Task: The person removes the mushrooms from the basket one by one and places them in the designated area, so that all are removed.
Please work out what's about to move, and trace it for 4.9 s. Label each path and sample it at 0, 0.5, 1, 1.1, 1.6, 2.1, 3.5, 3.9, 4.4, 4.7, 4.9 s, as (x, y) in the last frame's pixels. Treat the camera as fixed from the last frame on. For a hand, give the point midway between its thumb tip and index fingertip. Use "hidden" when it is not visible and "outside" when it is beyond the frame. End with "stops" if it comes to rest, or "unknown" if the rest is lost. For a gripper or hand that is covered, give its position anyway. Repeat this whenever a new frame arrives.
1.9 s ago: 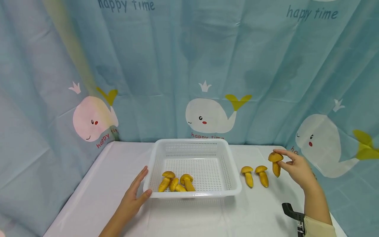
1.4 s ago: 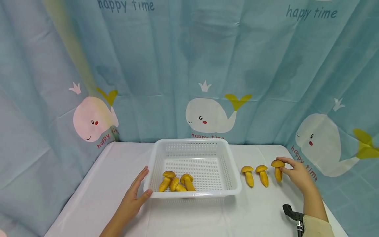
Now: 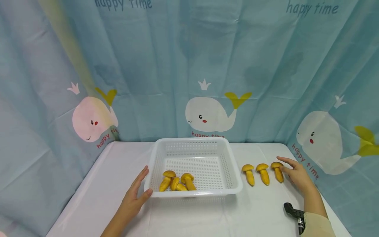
yellow mushroom: (189, 182) (189, 182) (189, 182) (189, 182) (189, 182) (189, 182) (192, 183) (191, 182) (189, 174) (194, 172) (201, 171)
right hand: (277, 163) (276, 152) (251, 151) (242, 153) (206, 162) (181, 166) (182, 180) (182, 179) (182, 168) (186, 166) (194, 164)

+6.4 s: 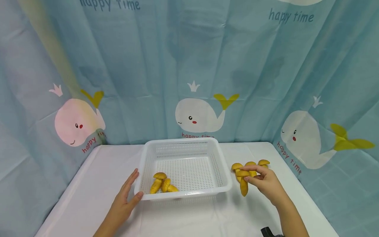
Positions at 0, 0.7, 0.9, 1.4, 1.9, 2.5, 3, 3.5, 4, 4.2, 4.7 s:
yellow mushroom: (243, 181) (247, 188) (248, 191) (248, 194) (248, 195) (248, 196) (248, 196) (248, 196) (248, 196) (248, 196) hidden
right hand: (240, 176) (242, 181) (242, 183) (241, 185) (241, 187) (244, 184) (245, 174) (232, 157) (201, 149) (187, 151) (167, 161)

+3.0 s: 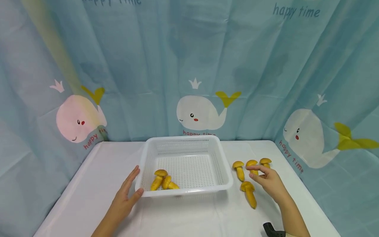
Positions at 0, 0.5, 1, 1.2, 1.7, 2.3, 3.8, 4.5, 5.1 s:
yellow mushroom: (170, 184) (170, 184) (170, 184) (170, 184) (170, 184) (170, 184) (171, 185) (172, 180) (172, 167)
right hand: (246, 172) (233, 155) (202, 148) (188, 149) (167, 159) (160, 171) (162, 185) (163, 180) (166, 163)

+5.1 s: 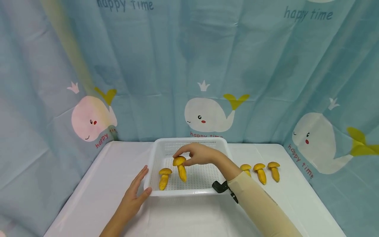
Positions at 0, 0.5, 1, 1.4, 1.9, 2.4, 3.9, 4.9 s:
yellow mushroom: (181, 167) (191, 162) (206, 165) (225, 172) (250, 178) (266, 185) (273, 198) (272, 198)
right hand: (174, 163) (185, 156) (202, 159) (222, 166) (248, 171) (263, 179) (268, 193) (265, 172)

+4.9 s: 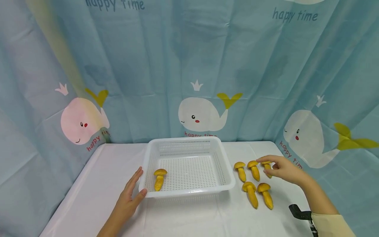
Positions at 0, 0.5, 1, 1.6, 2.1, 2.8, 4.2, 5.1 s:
yellow mushroom: (160, 178) (160, 178) (160, 178) (160, 178) (160, 178) (160, 178) (162, 173) (172, 164)
right hand: (258, 169) (245, 149) (215, 138) (181, 139) (163, 149) (153, 167) (158, 170) (167, 159)

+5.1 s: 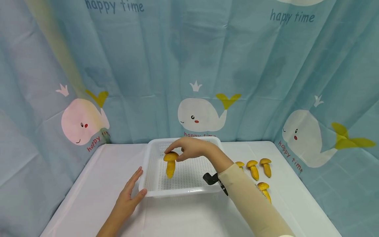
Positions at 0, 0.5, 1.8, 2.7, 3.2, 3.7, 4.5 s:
yellow mushroom: (171, 163) (185, 165) (235, 172) (268, 176) (276, 181) (277, 185) (277, 189)
right hand: (166, 159) (181, 160) (233, 167) (268, 171) (274, 177) (275, 181) (275, 186)

